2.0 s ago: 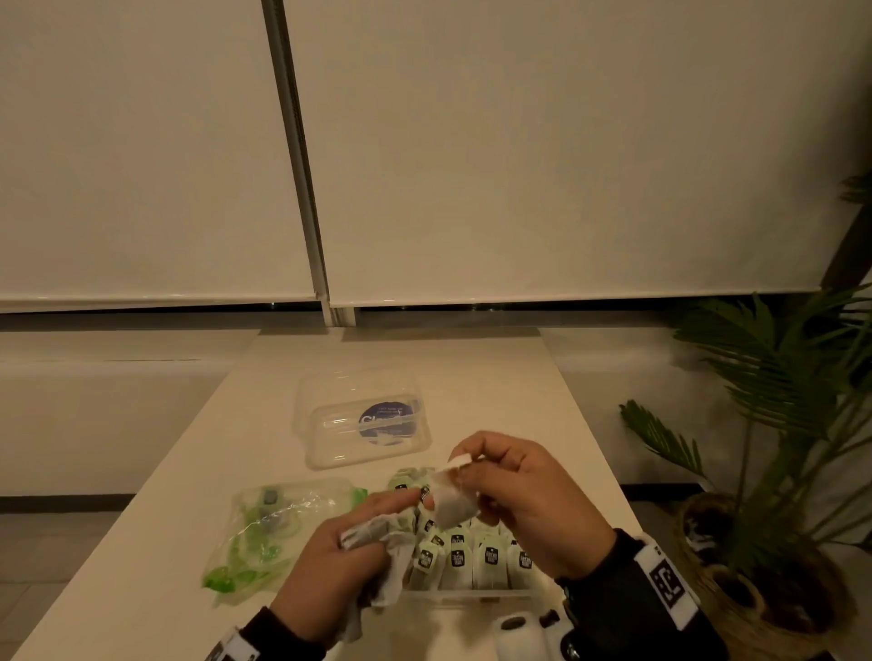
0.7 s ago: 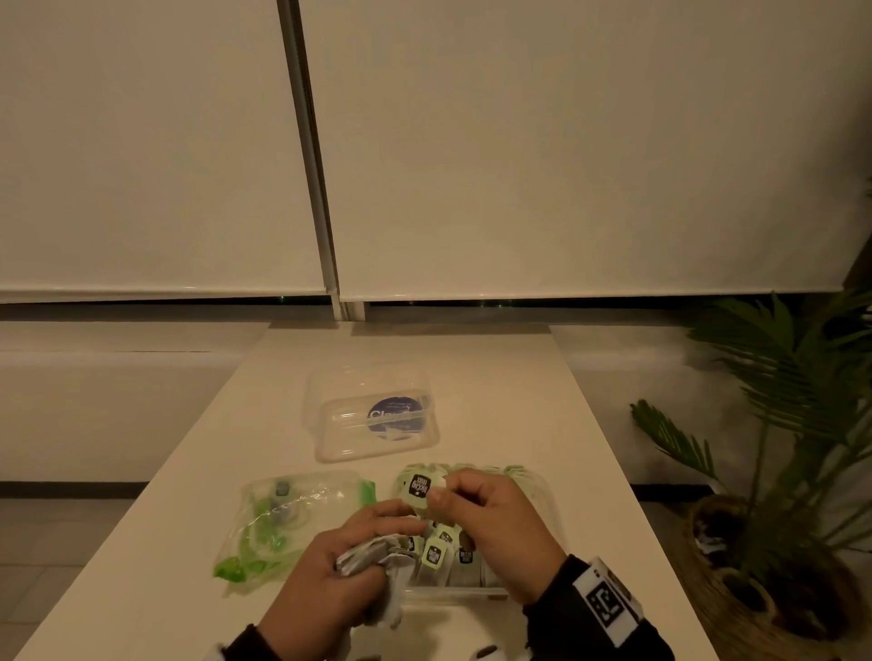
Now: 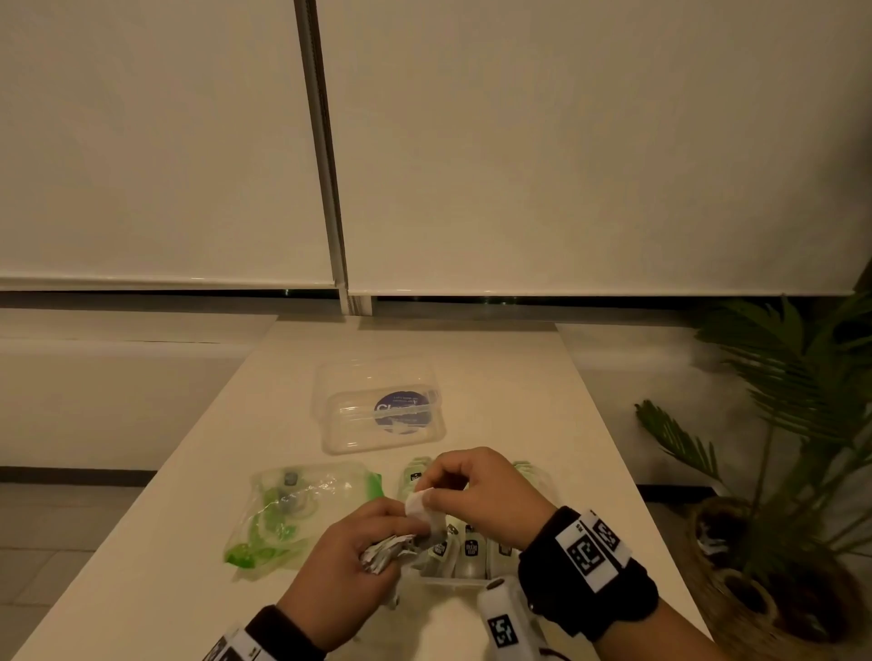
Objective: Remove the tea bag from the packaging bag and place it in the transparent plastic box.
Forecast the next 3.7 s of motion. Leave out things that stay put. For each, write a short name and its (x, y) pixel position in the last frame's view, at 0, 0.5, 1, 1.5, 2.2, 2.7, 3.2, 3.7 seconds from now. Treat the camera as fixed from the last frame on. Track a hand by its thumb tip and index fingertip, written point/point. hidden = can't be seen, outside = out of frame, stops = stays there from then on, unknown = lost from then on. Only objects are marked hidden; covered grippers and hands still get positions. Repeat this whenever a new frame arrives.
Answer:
bunch of tea bags: (390, 553) (401, 582) (411, 572) (381, 529) (384, 540) (365, 545) (308, 568) (325, 559)
tea bag with green tag: (425, 515) (434, 483) (438, 462) (443, 513) (443, 525) (444, 496) (416, 559) (413, 557)
left hand: (389, 564)/(433, 542) (396, 597)/(445, 563) (441, 569)/(441, 497) (390, 538)/(433, 455) (384, 549)/(440, 528) (384, 555)/(402, 536) (327, 573)/(343, 550) (339, 567)/(358, 543)
right hand: (426, 497)/(415, 496) (436, 452)/(434, 455) (446, 431)/(440, 435) (444, 479)/(441, 485) (448, 491)/(432, 485) (440, 501)/(439, 493) (412, 549)/(412, 549) (424, 515)/(420, 514)

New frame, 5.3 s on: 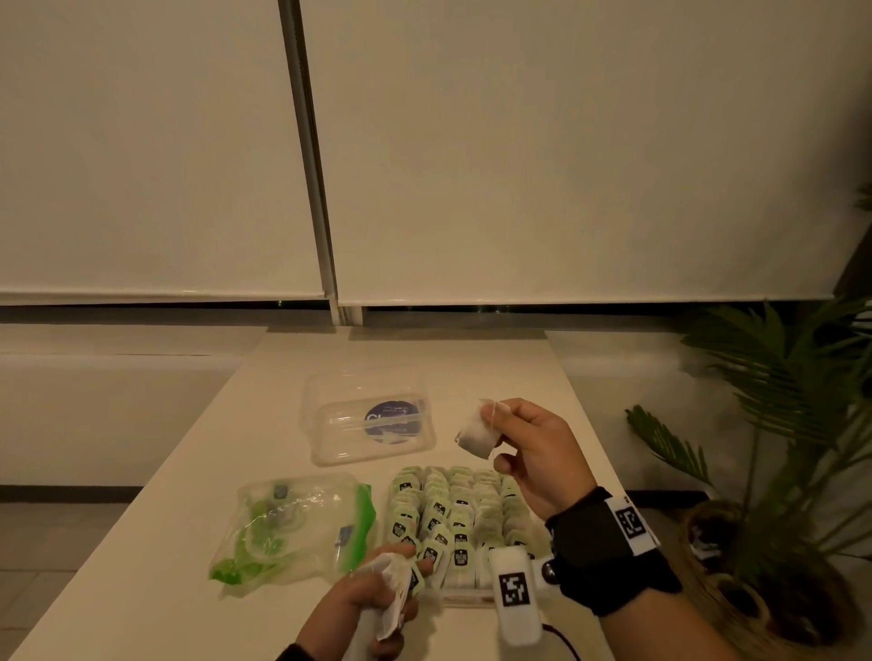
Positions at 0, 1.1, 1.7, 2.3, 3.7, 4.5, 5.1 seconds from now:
bunch of tea bags: (388, 596) (409, 547) (394, 554) (364, 558) (389, 604) (386, 606) (395, 608)
tea bag with green tag: (480, 432) (460, 486) (452, 534) (436, 501) (412, 557) (402, 567) (403, 564)
left hand: (413, 608)/(424, 567) (441, 504)/(459, 485) (425, 546)/(457, 489) (394, 545)/(416, 503) (396, 613)/(406, 606) (393, 613)/(398, 607) (400, 604)/(408, 599)
right hand: (484, 410)/(481, 420) (450, 446)/(443, 448) (453, 496)/(450, 499) (453, 472)/(439, 473) (424, 545)/(428, 543) (419, 536)/(419, 543) (414, 522)/(408, 520)

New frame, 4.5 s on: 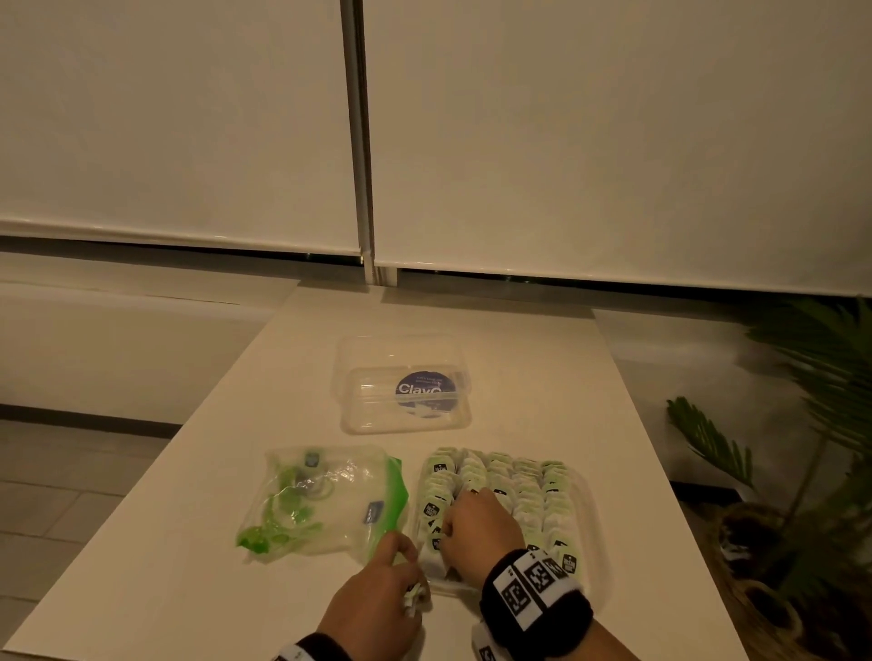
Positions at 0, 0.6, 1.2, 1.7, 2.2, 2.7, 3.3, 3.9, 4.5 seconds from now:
bunch of tea bags: (416, 596) (425, 599) (402, 541) (456, 528) (426, 527) (417, 535) (406, 559) (411, 552) (453, 544)
tea bag with green tag: hidden hidden hidden (474, 530) (515, 504) (485, 543) (432, 545) (433, 549) hidden
left hand: (424, 606)/(427, 597) (431, 596)/(438, 590) (432, 507)/(440, 482) (483, 505)/(482, 490) (438, 497)/(440, 491) (447, 546)/(452, 541) (417, 563)/(425, 572) (430, 562)/(429, 574) (484, 502)/(501, 498)
right hand: (453, 526)/(452, 532) (448, 509)/(442, 507) (433, 572)/(423, 533) (481, 529)/(473, 525) (524, 494)/(525, 498) (506, 524)/(490, 514) (446, 527)/(443, 528) (446, 514)/(451, 510) (485, 521)/(499, 523)

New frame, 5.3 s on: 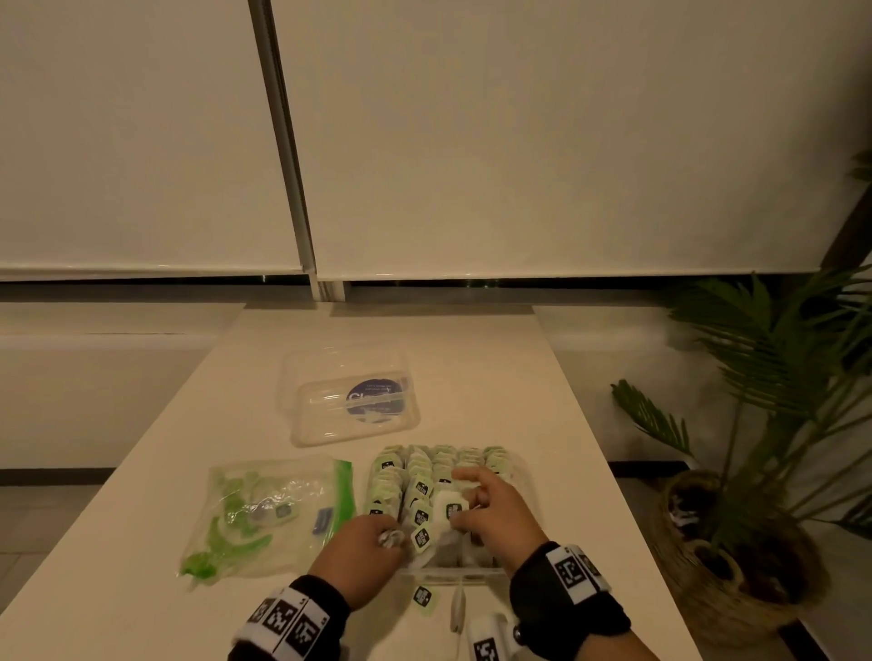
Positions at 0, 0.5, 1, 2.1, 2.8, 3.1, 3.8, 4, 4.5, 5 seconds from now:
tea bag with green tag: (448, 515) (421, 544) (415, 544) (421, 524) (405, 516) (405, 520) (431, 507) (424, 533) (401, 537) (402, 522)
left hand: (402, 547)/(411, 556) (393, 548)/(396, 553) (390, 550)/(394, 554) (401, 565)/(420, 552) (406, 566)/(423, 551) (401, 569)/(420, 555) (405, 570)/(418, 559) (404, 570)/(416, 560) (394, 575)/(408, 561) (406, 554)/(420, 537)
right hand: (454, 524)/(449, 483) (435, 537)/(433, 522) (431, 530)/(438, 542) (436, 486)/(426, 488) (428, 478)/(421, 473) (420, 499)/(399, 498) (442, 501)/(439, 491) (432, 527)/(409, 511) (419, 528)/(410, 533) (424, 502)/(415, 499)

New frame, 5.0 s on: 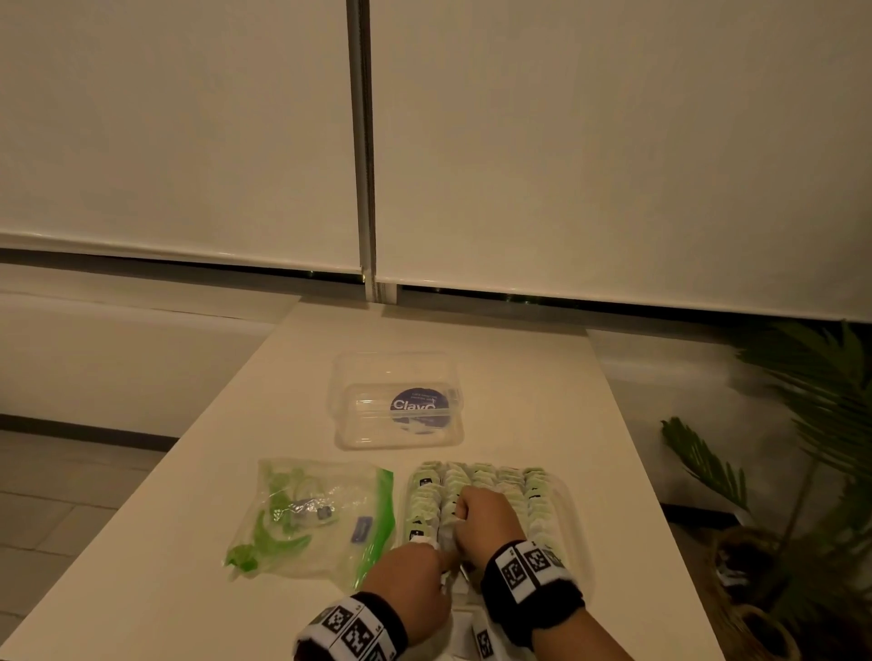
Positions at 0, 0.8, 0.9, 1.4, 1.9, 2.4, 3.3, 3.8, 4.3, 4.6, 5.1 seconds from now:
bunch of tea bags: (424, 541) (425, 517) (420, 521) (391, 541) (410, 542) (441, 538) (430, 539) (450, 565) (458, 573) (451, 583) (398, 498)
tea bag with green tag: (469, 634) (469, 634) (469, 634) (461, 644) (496, 579) (488, 522) (509, 495) (520, 468) (527, 482) (512, 539) (522, 566)
left hand: (449, 574)/(463, 558) (442, 529)/(453, 516) (438, 524)/(449, 504) (433, 540)/(433, 526) (449, 559)/(447, 552) (480, 548)/(473, 547) (467, 545)/(476, 544) (494, 567)/(499, 572) (490, 530)/(515, 559) (506, 537)/(481, 567) (442, 505)/(444, 507)
right hand: (470, 522)/(463, 518) (486, 499)/(492, 499) (488, 522)/(491, 526) outside/(475, 625) (495, 592)/(494, 583) (482, 526)/(475, 531) (515, 475)/(500, 487) (514, 444)/(494, 447) (519, 456)/(496, 464) (497, 505)/(481, 521) (507, 545)/(491, 541)

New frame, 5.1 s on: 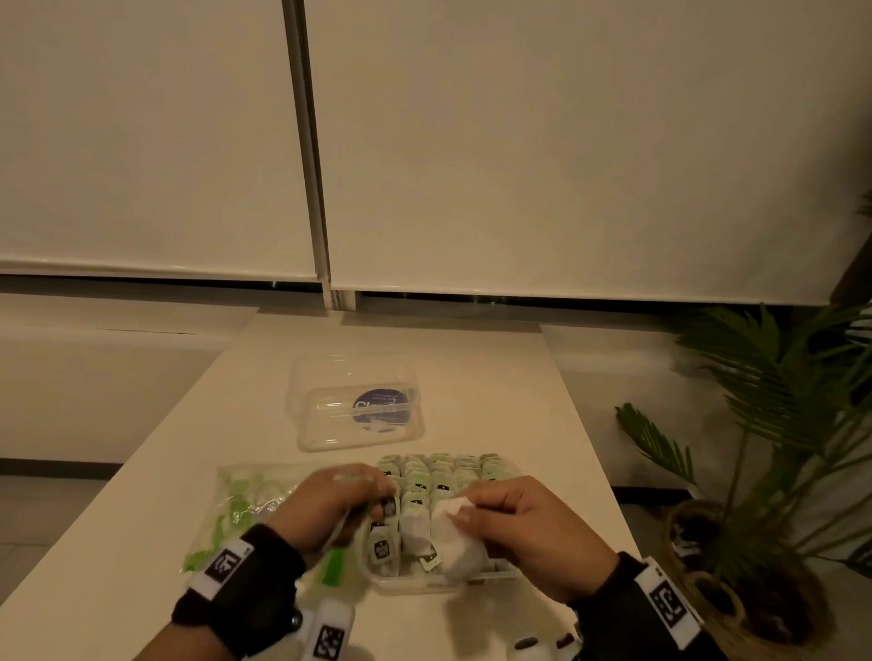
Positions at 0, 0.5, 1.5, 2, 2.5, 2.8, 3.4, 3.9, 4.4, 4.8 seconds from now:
bunch of tea bags: (347, 491) (368, 504) (366, 522) (373, 525) (346, 519) (348, 559) (428, 537) (404, 529) (388, 464) (407, 527)
tea bag with green tag: (458, 537) (441, 502) (427, 521) (425, 544) (429, 514) (446, 458) (448, 437) (451, 464) (443, 509) (438, 538)
left hand: (389, 492)/(394, 496) (401, 520)/(405, 532) (408, 524)/(423, 522) (413, 528)/(431, 515) (389, 528)/(406, 495) (395, 570)/(402, 556) (466, 509)/(454, 467) (453, 506)/(460, 504) (424, 473)/(451, 448) (434, 528)/(482, 477)
right hand: (446, 521)/(434, 520) (451, 485)/(437, 473) (430, 489)/(421, 490) (435, 515)/(436, 513) (441, 495)/(436, 481) (463, 448)/(452, 439) (458, 422)/(452, 422) (468, 449)/(461, 449) (450, 479)/(452, 486) (446, 513)/(438, 519)

